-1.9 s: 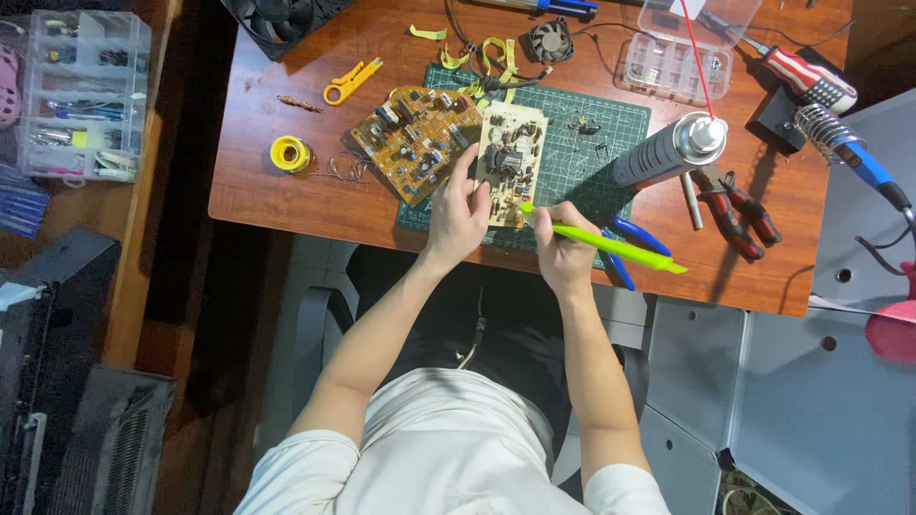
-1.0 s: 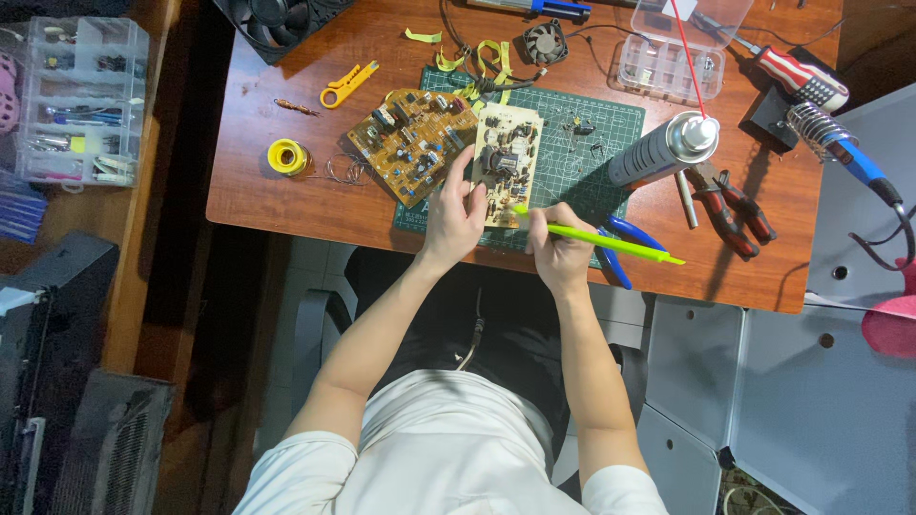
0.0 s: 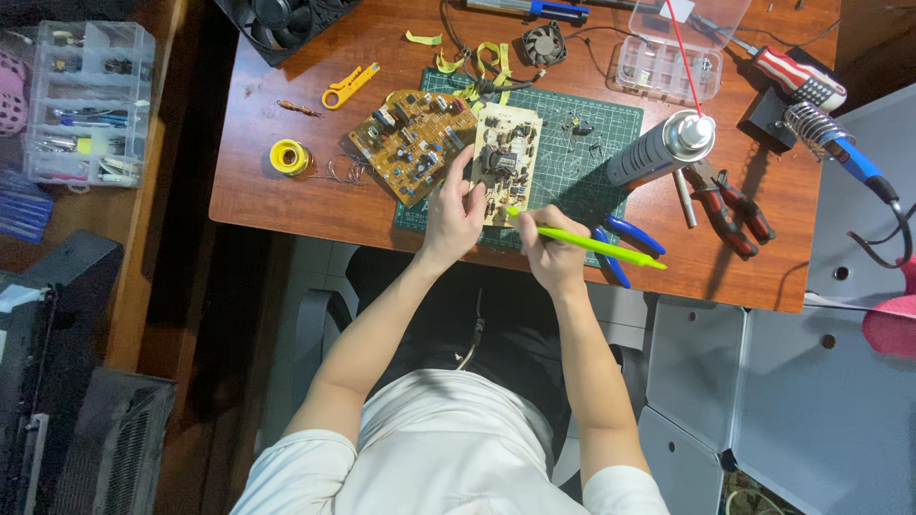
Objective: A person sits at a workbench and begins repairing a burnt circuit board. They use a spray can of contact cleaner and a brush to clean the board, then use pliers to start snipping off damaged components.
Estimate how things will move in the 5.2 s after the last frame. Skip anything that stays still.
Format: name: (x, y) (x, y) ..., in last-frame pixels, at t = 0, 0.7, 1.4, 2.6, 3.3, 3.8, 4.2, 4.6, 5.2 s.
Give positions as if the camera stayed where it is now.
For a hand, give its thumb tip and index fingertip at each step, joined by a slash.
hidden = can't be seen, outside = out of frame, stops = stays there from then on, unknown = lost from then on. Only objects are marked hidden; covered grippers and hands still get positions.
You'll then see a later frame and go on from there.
lime green brush: (587, 242) (588, 239) (580, 247) (581, 243) (618, 252) (602, 244) (594, 243) stops
left hand: (475, 187)/(472, 148) (475, 186)/(470, 149) (475, 186)/(472, 148) (477, 186)/(476, 147) (489, 184)/(483, 145) (485, 193)/(468, 154) (492, 195)/(472, 156) stops
right hand: (520, 213)/(516, 229) (535, 207)/(528, 227) (530, 211)/(526, 229) (533, 210)/(527, 224) (569, 210)/(557, 209) (560, 202)/(552, 188) (551, 199)/(542, 189) (543, 196)/(537, 190) (544, 200)/(539, 195)

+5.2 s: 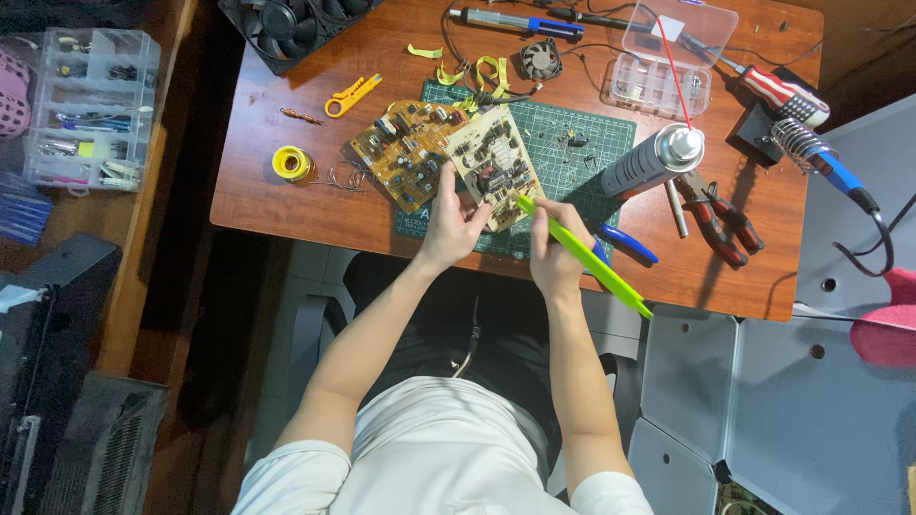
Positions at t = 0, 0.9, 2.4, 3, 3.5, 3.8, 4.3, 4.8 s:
left hand: (490, 203)/(464, 156) (488, 204)/(460, 157) (485, 200)/(458, 153) (476, 190)/(457, 144) (475, 189)/(459, 148) (477, 175)/(468, 142) stops
right hand: (541, 207)/(536, 202) (537, 210)/(530, 205) (530, 210)/(530, 219) (523, 215)/(518, 220) (531, 211)/(521, 217) (536, 207)/(526, 201) (529, 200)/(526, 192) (520, 215)/(516, 207)

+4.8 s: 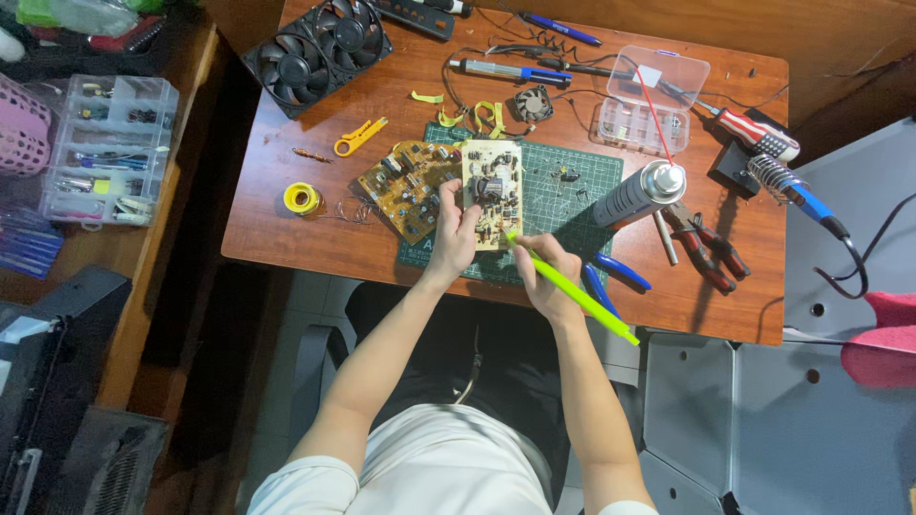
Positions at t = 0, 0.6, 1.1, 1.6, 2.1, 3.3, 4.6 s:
lime green brush: (572, 290) (578, 285) (584, 275) (583, 275) (578, 275) (567, 282) (548, 195)
left hand: (475, 207)/(468, 189) (478, 212)/(474, 193) (480, 212)/(476, 193) (481, 215)/(476, 193) (479, 217)/(477, 195) (477, 212)/(466, 186) (475, 210)/(533, 196)
right hand: (518, 246)/(514, 239) (520, 246)/(517, 239) (532, 240)/(526, 241) (528, 241)/(525, 247) (524, 241)/(522, 246) (548, 233)/(542, 225) (541, 257)/(531, 255)

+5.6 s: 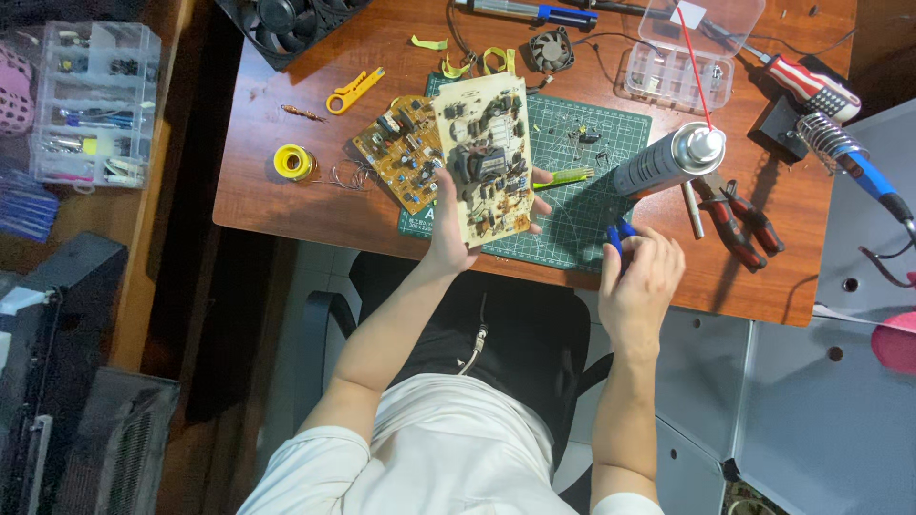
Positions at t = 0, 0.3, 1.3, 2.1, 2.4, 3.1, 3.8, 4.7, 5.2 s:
cream circuit board: (485, 160) (491, 160) (514, 167) (517, 171) (514, 168) (516, 171) (543, 192) (525, 150) (520, 142)
blue-handled cutting pliers: (620, 236) (562, 254) (531, 275) (535, 274) (539, 272) (538, 270) (539, 273) (531, 251) (529, 241)
left hand: (433, 169)/(532, 165) (445, 173)/(537, 163) (450, 193)/(557, 182) (455, 199)/(559, 183) (445, 199)/(559, 183) (452, 201)/(556, 179) (476, 198)/(501, 191) (485, 155)/(550, 169) (492, 141)/(543, 157)
right hand: (607, 244)/(624, 251) (595, 266)/(570, 276) (555, 270)/(535, 296) (560, 270)/(540, 297) (566, 272)/(545, 300) (561, 263)/(540, 294) (553, 263)/(549, 293) (551, 243)/(540, 272) (546, 235)/(531, 262)

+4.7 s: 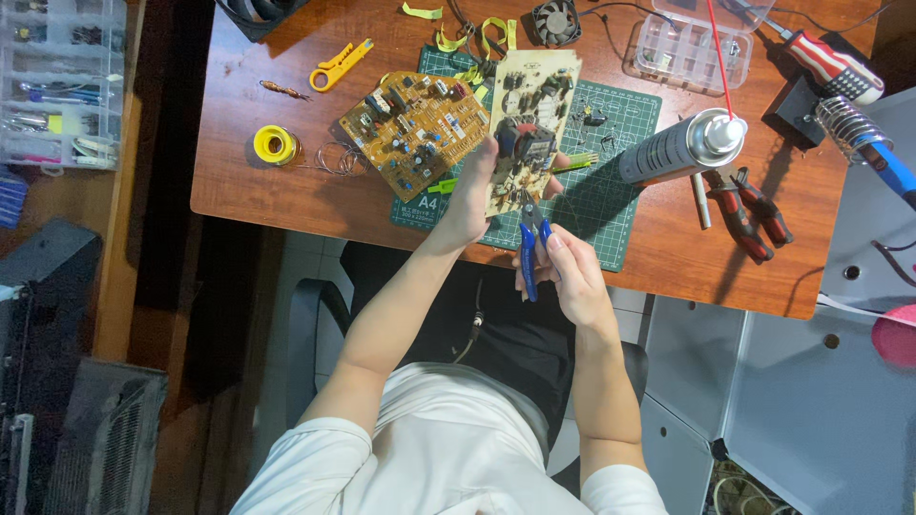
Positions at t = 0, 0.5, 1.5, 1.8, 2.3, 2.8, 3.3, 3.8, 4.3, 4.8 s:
cream circuit board: (528, 133) (523, 123) (481, 114) (487, 120) (513, 135) (538, 148) (516, 116) (504, 114) (491, 114) (474, 111)
blue-handled cutting pliers: (532, 243) (530, 232) (565, 186) (541, 241) (532, 251) (540, 252) (526, 225) (522, 217) (544, 220) (585, 250)
left hand: (484, 139)/(554, 154) (492, 123)/(548, 141) (446, 120)/(509, 106) (438, 128)/(522, 122) (451, 145)/(550, 159) (483, 152)/(553, 179) (479, 119)/(540, 128) (485, 118)/(524, 125) (458, 130)/(517, 118) (420, 119)/(500, 104)
right hand: (553, 235)/(540, 264) (548, 226)/(531, 254) (585, 181)/(564, 203) (568, 238)/(544, 265) (554, 239)/(533, 267) (552, 237)/(545, 268) (543, 219)/(532, 248) (529, 220)/(517, 238) (559, 225)/(549, 210) (612, 228)/(568, 234)

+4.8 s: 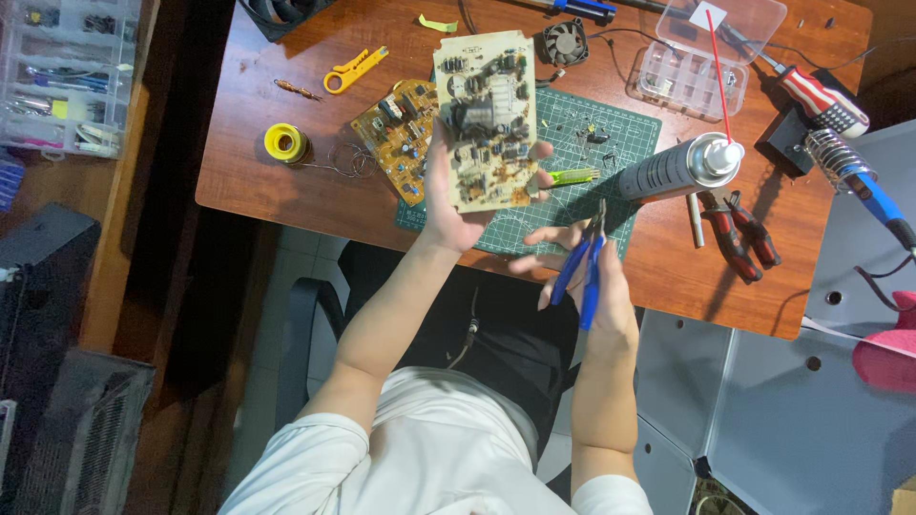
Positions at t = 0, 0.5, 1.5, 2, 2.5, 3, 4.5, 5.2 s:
cream circuit board: (488, 122) (485, 121) (529, 142) (543, 149) (536, 146) (532, 144) (541, 147) (517, 141)
blue-handled cutting pliers: (587, 260) (598, 241) (554, 238) (557, 239) (551, 235) (556, 241) (552, 235) (540, 223)
left hand: (436, 125)/(513, 116) (436, 129)/(507, 109) (490, 161)/(557, 159) (516, 164)/(575, 179) (501, 155)/(561, 159) (496, 150)/(554, 149) (508, 149)/(565, 167) (483, 137)/(541, 158)
right hand: (614, 241)/(570, 245) (569, 247)/(599, 227) (554, 250)/(562, 210) (562, 248)/(567, 213) (543, 243)/(541, 230) (553, 248)/(556, 224) (539, 237)/(544, 223) (527, 237)/(521, 236)

